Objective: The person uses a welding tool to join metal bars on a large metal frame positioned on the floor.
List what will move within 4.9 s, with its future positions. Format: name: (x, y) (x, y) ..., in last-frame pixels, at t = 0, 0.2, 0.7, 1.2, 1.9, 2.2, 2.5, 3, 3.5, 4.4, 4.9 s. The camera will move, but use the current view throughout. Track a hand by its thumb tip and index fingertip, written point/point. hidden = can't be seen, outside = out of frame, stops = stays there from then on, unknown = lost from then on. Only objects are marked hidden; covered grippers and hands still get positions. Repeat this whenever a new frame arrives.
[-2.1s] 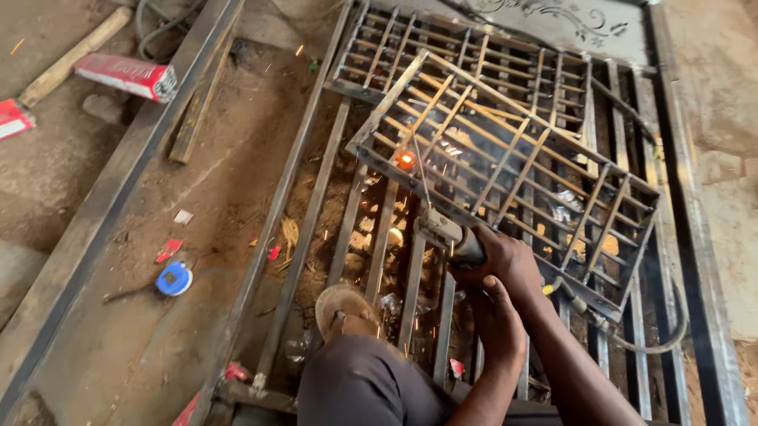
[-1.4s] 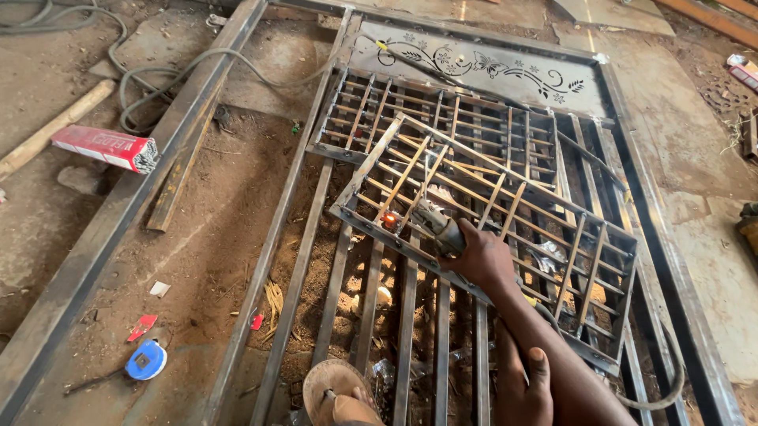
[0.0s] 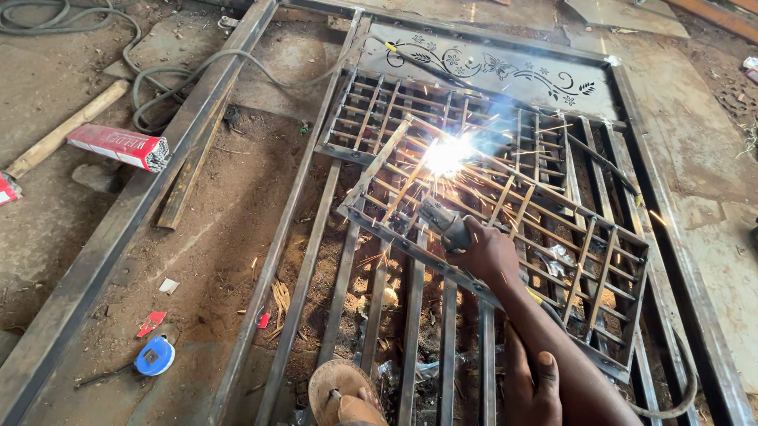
welding electrode holder with rod: (448, 226) (448, 226) (449, 225) (444, 235) (461, 279) (459, 277) (461, 274) (459, 278) (472, 286) (470, 283) (480, 289)
left hand: (544, 346)/(507, 322) (545, 345)/(507, 321) (543, 346)/(509, 322) (546, 346)/(514, 323) (541, 345)/(538, 382) (547, 349)/(539, 379) (550, 351)/(538, 374) (552, 351)/(537, 371) (557, 354)/(545, 396) (562, 359)/(541, 384) (565, 362)/(550, 404)
right hand: (444, 254)/(466, 231) (445, 256)/(464, 231) (447, 255)/(463, 232) (447, 268)/(461, 238) (460, 311)/(479, 278) (458, 308)/(478, 278) (459, 306)/(481, 276) (461, 305)/(474, 284) (473, 320)/(494, 298) (472, 319)/(490, 289) (478, 322)/(499, 300)

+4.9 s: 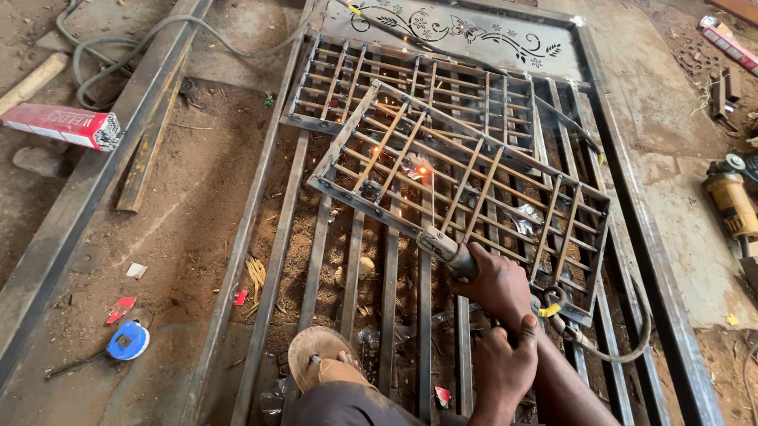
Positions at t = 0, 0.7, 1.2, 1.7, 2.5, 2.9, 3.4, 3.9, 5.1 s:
welding electrode holder with rod: (450, 252) (450, 253) (451, 259) (514, 287) (527, 304) (530, 302) (530, 302) (538, 310) (543, 308)
left hand: (530, 314)/(517, 353) (532, 317)/(519, 350) (540, 323)/(521, 366) (576, 365)/(545, 388) (574, 375)/(535, 369) (574, 376)/(531, 355) (573, 376)/(530, 354) (586, 388)/(548, 389) (590, 391)/(552, 367)
right hand: (449, 283)/(469, 261) (448, 285)/(469, 261) (452, 290)/(472, 263) (513, 319)/(531, 294) (524, 337)/(552, 314) (526, 336)/(552, 315) (525, 336)/(551, 317) (531, 342)/(557, 316) (537, 341)/(563, 326)

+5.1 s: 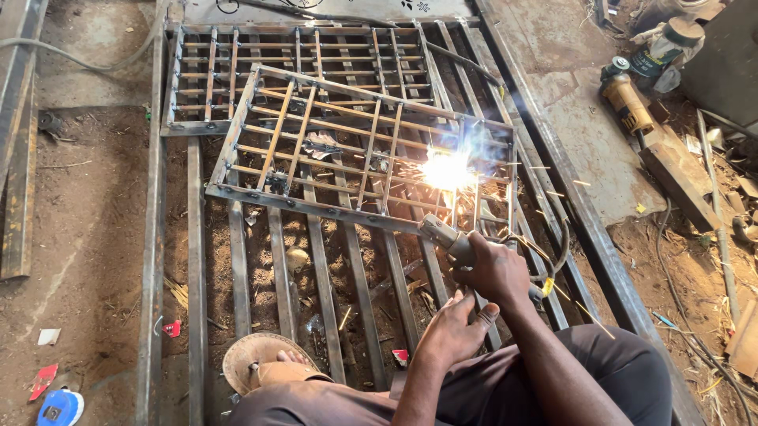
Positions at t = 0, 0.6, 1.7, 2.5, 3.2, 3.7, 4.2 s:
welding electrode holder with rod: (452, 240) (470, 239) (472, 238) (454, 249) (473, 228) (456, 230) (455, 233)
left hand: (499, 305)/(472, 291) (500, 306)/(473, 288) (500, 306)/(473, 289) (499, 302)/(474, 313) (459, 278)/(452, 271) (463, 277)/(453, 266) (469, 290)/(460, 282)
right hand: (453, 272)/(473, 251) (466, 270)/(486, 246) (467, 273)/(488, 249) (453, 278)/(473, 243) (451, 259)/(467, 229) (442, 259)/(444, 233) (442, 270)/(447, 239)

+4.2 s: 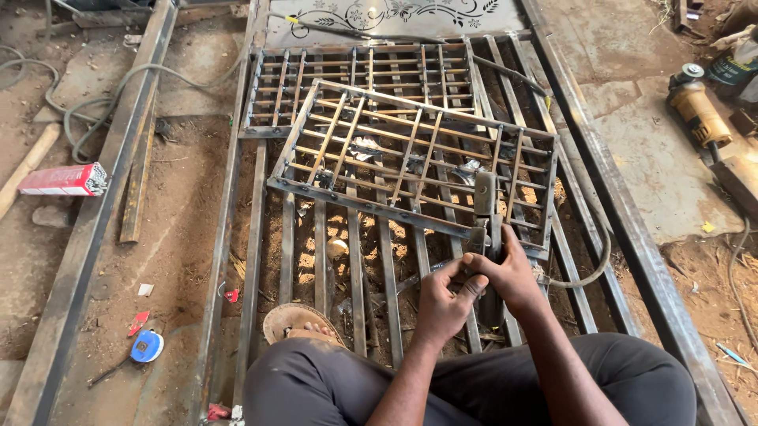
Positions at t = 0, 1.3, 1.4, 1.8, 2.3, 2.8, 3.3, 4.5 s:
welding electrode holder with rod: (486, 225) (384, 209) (379, 208) (371, 206) (369, 207) (368, 207) (368, 207) (384, 215)
left hand: (488, 276)/(484, 270) (396, 253)/(358, 244) (395, 258)/(347, 240) (394, 259)/(344, 244) (391, 262)/(343, 248) (391, 261)/(346, 250) (391, 261)/(342, 244) (394, 271)/(353, 264)
right hand: (469, 258)/(480, 231) (359, 233)/(381, 220) (353, 230)/(378, 217) (347, 229)/(371, 220) (343, 232)/(371, 222) (343, 230)/(368, 219) (344, 231)/(370, 219) (355, 240)/(381, 227)

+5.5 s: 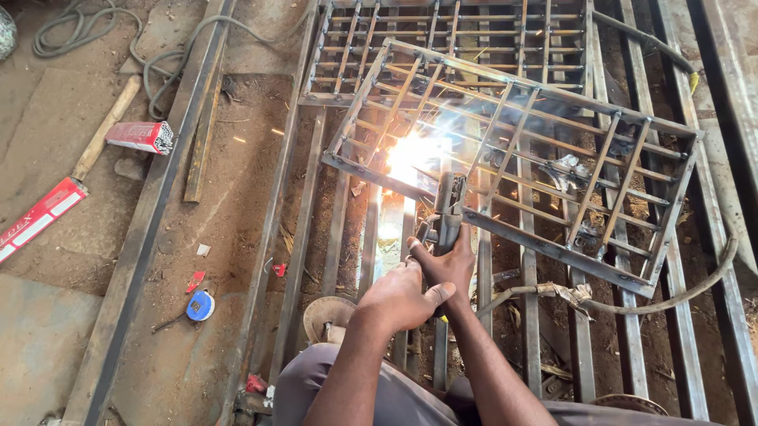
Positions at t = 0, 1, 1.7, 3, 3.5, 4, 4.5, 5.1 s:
welding electrode holder with rod: (448, 217) (448, 216) (457, 208) (514, 278) (520, 250) (523, 244) stops
left hand: (451, 288)/(409, 264) (452, 287)/(408, 259) (455, 289)/(408, 243) (462, 321)/(462, 288) (480, 310)/(460, 254) (484, 307)/(462, 248) stops
right hand: (412, 241)/(438, 228) (411, 239)/(441, 226) (417, 229)/(448, 221) (469, 288)/(495, 283) (478, 256)/(502, 255) (480, 248)/(504, 247) (484, 247)/(504, 246) (486, 247)/(502, 248)

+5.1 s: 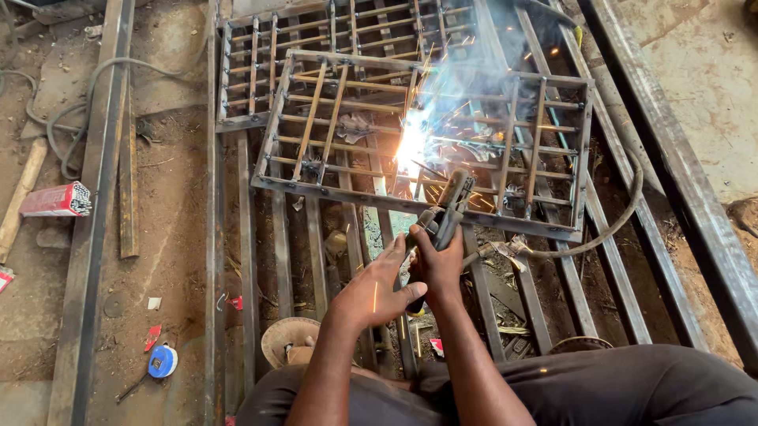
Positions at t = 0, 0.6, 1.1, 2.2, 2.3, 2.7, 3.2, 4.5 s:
welding electrode holder with rod: (448, 214) (447, 213) (445, 214) (462, 218) stops
right hand: (414, 227)/(432, 224) (414, 227)/(433, 224) (414, 224)/(433, 217) (424, 227)/(447, 225) stops

